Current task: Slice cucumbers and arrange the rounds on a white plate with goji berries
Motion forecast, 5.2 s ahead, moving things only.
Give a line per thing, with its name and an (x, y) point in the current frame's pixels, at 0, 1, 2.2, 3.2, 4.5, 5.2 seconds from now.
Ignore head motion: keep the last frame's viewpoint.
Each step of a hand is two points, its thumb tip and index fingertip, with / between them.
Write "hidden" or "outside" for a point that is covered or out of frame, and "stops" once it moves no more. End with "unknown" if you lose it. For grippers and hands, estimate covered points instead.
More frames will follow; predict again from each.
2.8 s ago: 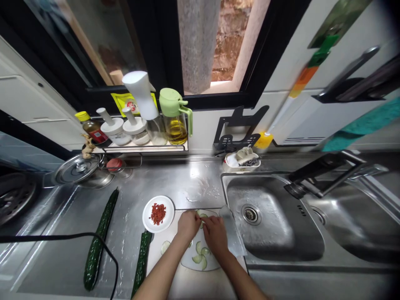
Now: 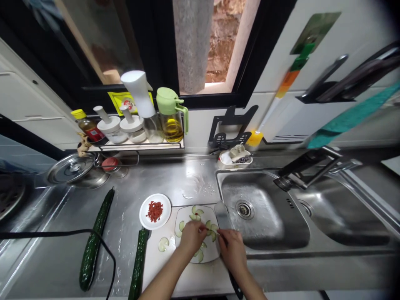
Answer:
red goji berry: hidden hidden (156, 216) (198, 247) stops
left hand: (204, 230)/(207, 230) (206, 229)/(209, 232) (156, 217)/(158, 218) (194, 249)/(195, 251) (185, 240)/(188, 243) (176, 243)/(177, 242)
right hand: (221, 235)/(216, 232) (218, 234)/(212, 231) (201, 230)/(197, 230) (205, 250)/(199, 249) (212, 245)/(207, 243) (222, 237)/(218, 233)

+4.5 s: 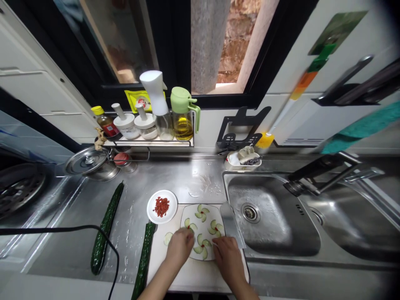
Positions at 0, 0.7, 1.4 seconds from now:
white plate with cucumber slices: (202, 232) (203, 232) (201, 223)
red goji berry: (216, 227) (215, 230) (215, 219)
red goji berry: (203, 246) (203, 246) (201, 237)
left hand: (190, 237)/(193, 240) (181, 239)/(182, 238) (183, 228)/(180, 228)
right hand: (217, 244)/(212, 241) (227, 238)/(222, 233) (220, 229)/(223, 222)

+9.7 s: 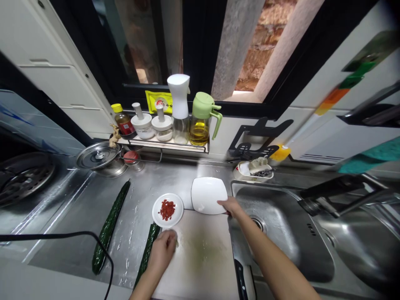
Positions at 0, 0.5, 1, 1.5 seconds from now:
cucumber with a cut end: (148, 252) (148, 252) (150, 241) (198, 269)
black-handled kitchen knife: (238, 253) (238, 253) (236, 244) (242, 247)
left hand: (173, 237)/(175, 239) (171, 246)/(172, 236) (153, 240)/(149, 233) (206, 265)/(210, 252)
right hand: (218, 198)/(219, 200) (220, 202)/(227, 199) (235, 264)/(237, 258) (250, 275)/(247, 263)

